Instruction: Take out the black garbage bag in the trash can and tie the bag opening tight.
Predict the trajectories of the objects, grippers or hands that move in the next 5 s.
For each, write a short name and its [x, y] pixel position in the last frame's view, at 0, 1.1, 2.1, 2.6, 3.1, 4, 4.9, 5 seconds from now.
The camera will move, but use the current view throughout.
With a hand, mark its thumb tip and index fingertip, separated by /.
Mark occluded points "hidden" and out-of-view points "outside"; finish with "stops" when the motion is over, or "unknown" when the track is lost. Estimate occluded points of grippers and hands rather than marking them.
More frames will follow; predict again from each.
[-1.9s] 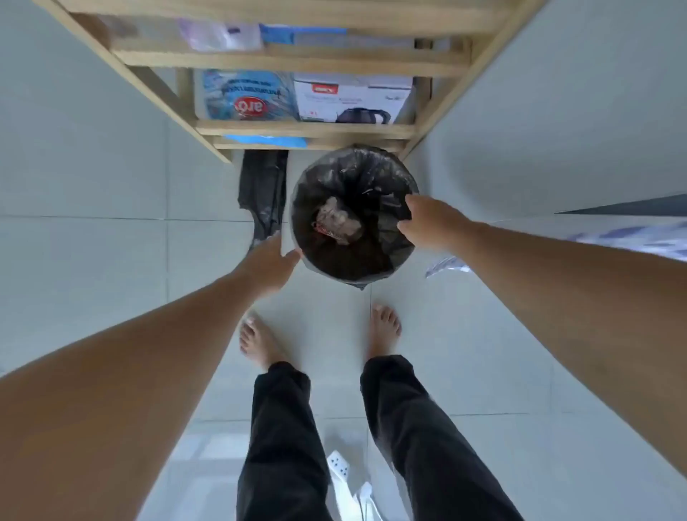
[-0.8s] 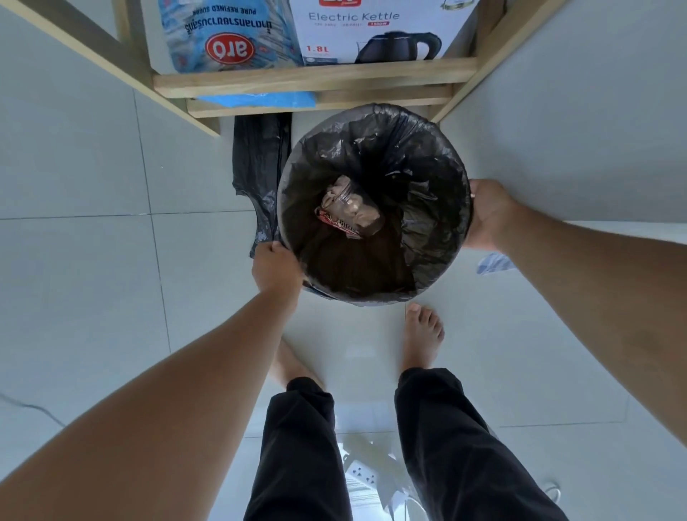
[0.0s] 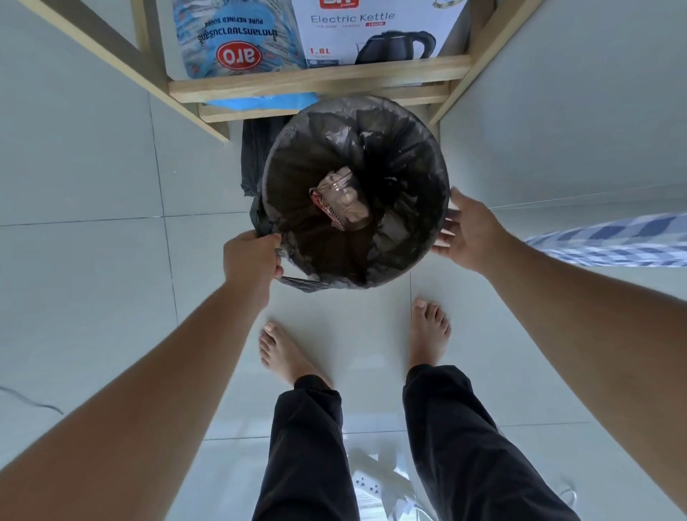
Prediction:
black garbage bag with trash: [354, 193] [345, 184] [348, 164] [330, 165] [327, 171] [346, 208] [328, 216] [329, 218]
left hand: [279, 249]/[277, 238] [270, 212]/[269, 196] [244, 186]/[250, 173] [232, 152]/[238, 160] [185, 182]/[202, 180] [268, 133]/[265, 118] [295, 174]/[307, 172] [309, 176]/[316, 180]
right hand: [443, 193]/[424, 208] [454, 190]/[456, 193] [477, 165]/[468, 157] [429, 165]/[438, 161] [457, 105]/[454, 99] [468, 136]/[477, 149] [355, 195]/[376, 169] [350, 197]/[376, 171]

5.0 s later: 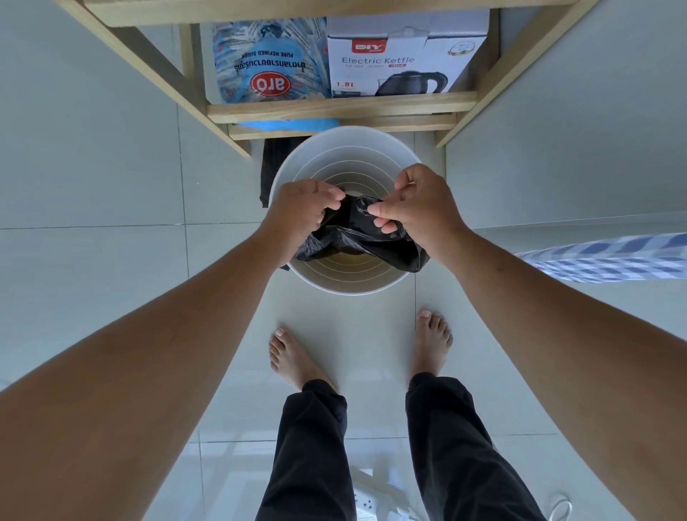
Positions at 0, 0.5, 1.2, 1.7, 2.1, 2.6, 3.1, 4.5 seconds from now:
black garbage bag with trash: [354, 231] [359, 229] [365, 237] [360, 238] [363, 230] [371, 233] [361, 218] [380, 205]
left hand: [337, 194]/[342, 197] [336, 196]/[340, 206] [340, 198]/[342, 210] [330, 194]/[337, 202] [342, 224]/[335, 211] [357, 204]/[358, 220] [273, 200]/[271, 213] [359, 158]/[374, 161]
right hand: [373, 213]/[398, 192] [373, 192]/[373, 190] [358, 205]/[355, 206] [353, 211]/[358, 201] [385, 221]/[388, 235] [372, 209]/[368, 209] [445, 213]/[439, 220] [450, 207]/[444, 200]

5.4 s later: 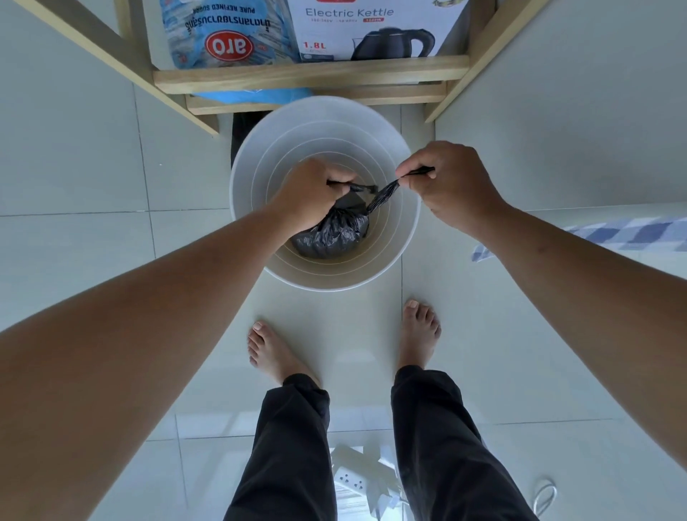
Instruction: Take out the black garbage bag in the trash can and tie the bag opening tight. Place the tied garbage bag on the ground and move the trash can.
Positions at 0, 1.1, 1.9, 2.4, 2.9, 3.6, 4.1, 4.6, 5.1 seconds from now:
black garbage bag with trash: [335, 226] [342, 230] [359, 223] [341, 213] [345, 187] [500, 279] [506, 303] [506, 263] [520, 258]
left hand: [343, 188]/[354, 181] [356, 192]/[356, 198] [359, 221]/[355, 204] [311, 193]/[308, 195] [354, 156]/[338, 144] [518, 279]/[537, 254] [509, 299]/[516, 299] [487, 280]/[496, 280] [398, 263]/[408, 269]
right hand: [407, 176]/[397, 171] [357, 202]/[358, 195] [368, 211]/[361, 205] [382, 203]/[383, 196] [351, 191]/[359, 181] [574, 306]/[568, 303] [577, 319]/[575, 331] [549, 296]/[565, 266] [496, 308]/[504, 283]

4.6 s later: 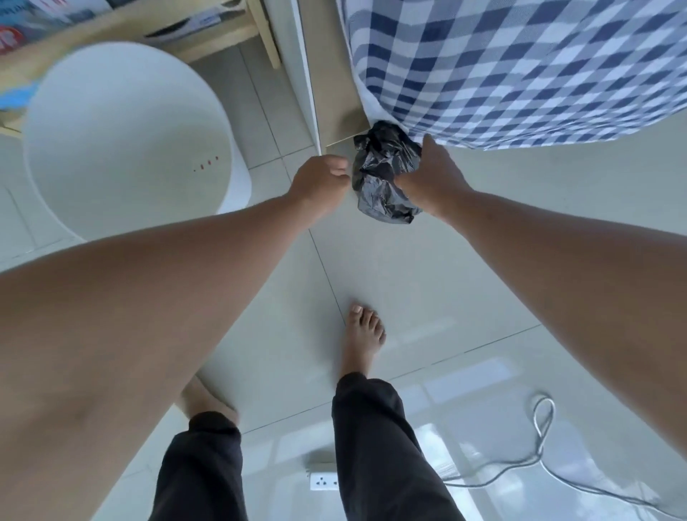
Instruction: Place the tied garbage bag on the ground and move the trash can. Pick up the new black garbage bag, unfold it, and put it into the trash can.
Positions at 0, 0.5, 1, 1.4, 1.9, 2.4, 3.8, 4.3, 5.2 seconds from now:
black garbage bag with trash: [384, 174] [416, 180] stops
white round trash can: [134, 148] [134, 148] [135, 154] [179, 155] [188, 163] stops
left hand: [337, 188]/[346, 186] [204, 191]/[222, 195] [63, 219]/[62, 211] [120, 239]/[118, 229] [102, 250]/[119, 258] [113, 261]/[123, 257] [50, 267]/[64, 269] [23, 244]/[13, 251] outside
right hand: [404, 182]/[417, 147] [330, 206]/[339, 181] [209, 202]/[208, 204] [272, 206]/[265, 199] [244, 275]/[243, 270] [161, 246]/[168, 231] [12, 277]/[4, 287] [48, 258]/[61, 215] [175, 235]/[183, 211]

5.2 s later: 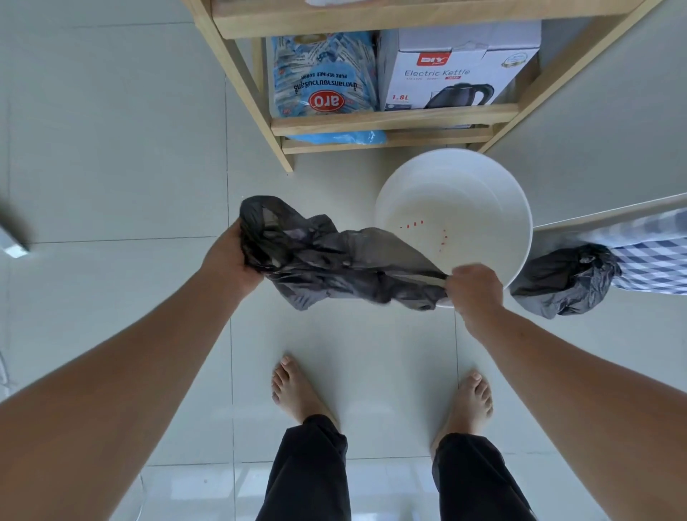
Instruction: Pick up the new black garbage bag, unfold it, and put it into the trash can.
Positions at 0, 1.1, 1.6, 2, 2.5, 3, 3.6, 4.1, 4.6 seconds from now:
empty black garbage bag: [338, 261] [533, 198] [483, 262] [470, 239] [448, 223] [447, 218] [449, 206] [428, 243] [427, 233]
left hand: [263, 217]/[282, 212] [452, 137]/[485, 132] [442, 209]/[445, 201] [421, 209]/[432, 188] [366, 199]/[374, 195] [414, 169]/[399, 190] [398, 157]/[385, 168] [377, 217]/[363, 244] unknown
right hand: [444, 284]/[442, 265] [651, 209]/[655, 189] [582, 242]/[592, 196] [485, 246]/[498, 229] [535, 197]/[527, 199] [481, 220]/[516, 168] [547, 159]/[538, 153] [508, 246]/[508, 249] [503, 280]/[496, 275]

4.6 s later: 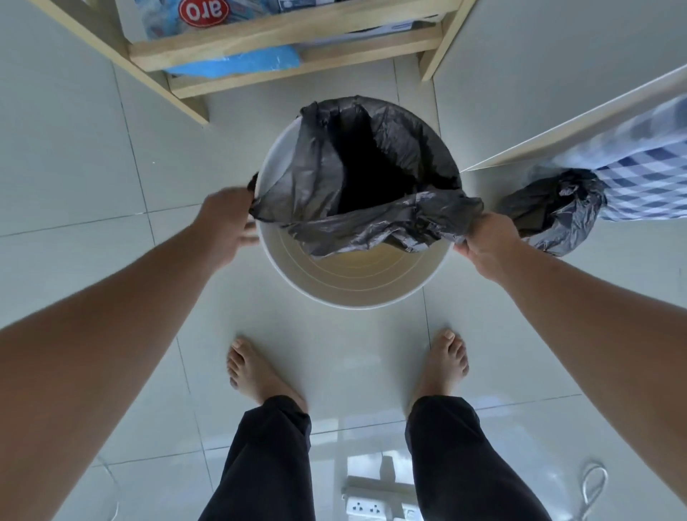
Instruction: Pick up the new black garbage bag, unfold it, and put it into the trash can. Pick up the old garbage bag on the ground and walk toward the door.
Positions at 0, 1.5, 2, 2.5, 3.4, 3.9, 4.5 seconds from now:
white round trash can: [357, 205] [357, 205] [357, 205] [357, 205] [357, 205] [395, 187] [412, 141]
empty black garbage bag: [363, 180] [410, 202] [387, 188] [388, 193] [388, 191] [390, 184] [410, 177]
right hand: [459, 229]/[453, 223] [455, 311]/[465, 314] [476, 266]/[468, 256] [432, 158]/[426, 151] [417, 155]/[413, 176] [474, 233]/[468, 232] [564, 241]/[550, 225]

